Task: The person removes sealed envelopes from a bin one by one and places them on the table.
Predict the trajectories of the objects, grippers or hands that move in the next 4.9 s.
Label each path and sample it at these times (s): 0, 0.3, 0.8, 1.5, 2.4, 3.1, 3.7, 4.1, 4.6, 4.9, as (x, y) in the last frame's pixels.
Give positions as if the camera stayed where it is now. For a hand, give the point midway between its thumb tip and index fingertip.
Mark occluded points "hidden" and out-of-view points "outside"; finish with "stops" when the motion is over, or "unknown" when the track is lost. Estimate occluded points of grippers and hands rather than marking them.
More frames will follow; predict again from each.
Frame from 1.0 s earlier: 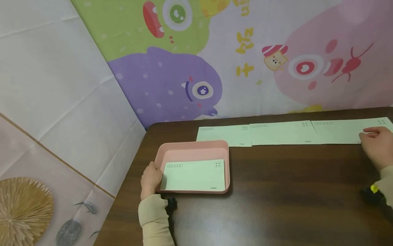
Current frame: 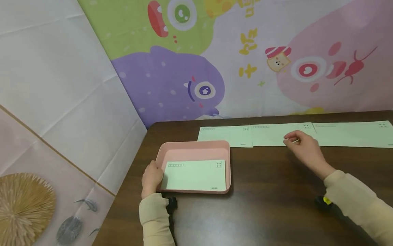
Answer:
pale green envelope: (194, 176) (194, 176) (194, 176) (194, 176) (194, 176) (195, 175) (195, 174) (194, 173) (195, 171) (195, 168)
right hand: (278, 138) (263, 144) (239, 155) (220, 160) (216, 165) (215, 164) (216, 161) (215, 158) (217, 155) (220, 152)

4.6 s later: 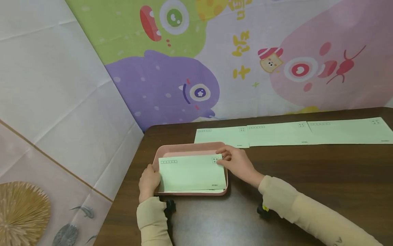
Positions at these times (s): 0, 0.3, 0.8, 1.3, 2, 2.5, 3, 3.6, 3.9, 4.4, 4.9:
pale green envelope: (192, 173) (192, 170) (197, 157) (209, 153) (230, 154) (249, 152) (261, 151) (263, 157) (263, 157) (261, 160) (261, 160)
right hand: (213, 156) (216, 153) (226, 143) (236, 139) (254, 135) (269, 131) (282, 132) (281, 135) (280, 138) (279, 141) (279, 144)

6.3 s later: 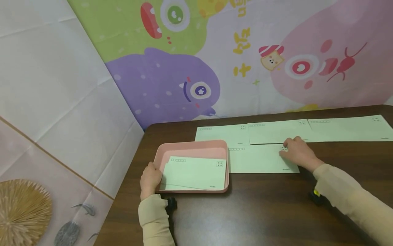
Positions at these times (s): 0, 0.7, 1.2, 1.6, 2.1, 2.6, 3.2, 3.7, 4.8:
right hand: (276, 148) (254, 151) (227, 157) (216, 163) (217, 167) (217, 167) (216, 168) (216, 165) (220, 162)

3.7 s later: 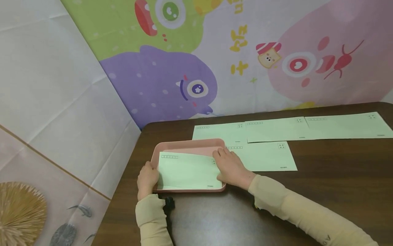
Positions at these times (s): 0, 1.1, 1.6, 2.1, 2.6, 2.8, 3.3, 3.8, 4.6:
pale green envelope: (190, 171) (189, 167) (193, 158) (199, 157) (213, 155) (222, 154) (236, 153) (250, 148) (282, 152)
right hand: (214, 164) (218, 161) (219, 152) (225, 151) (238, 147) (245, 145) (260, 142) (278, 140) (310, 139)

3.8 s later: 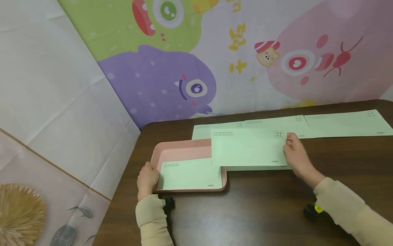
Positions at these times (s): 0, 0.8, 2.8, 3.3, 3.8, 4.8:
pale green envelope: (249, 148) (282, 151) hidden (336, 151) stops
right hand: (277, 139) (309, 138) unknown

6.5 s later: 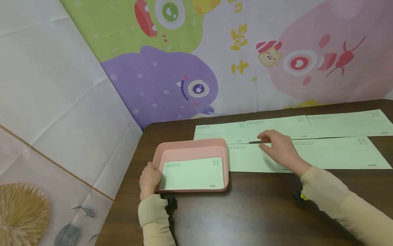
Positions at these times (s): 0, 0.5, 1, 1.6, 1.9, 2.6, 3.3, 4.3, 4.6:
pale green envelope: (193, 174) (193, 174) (193, 174) (193, 174) (193, 174) (192, 171) (193, 167) (197, 158) (205, 161)
right hand: (254, 141) (228, 147) (214, 159) (214, 168) (214, 167) (214, 161) (214, 156) (222, 145) (230, 146)

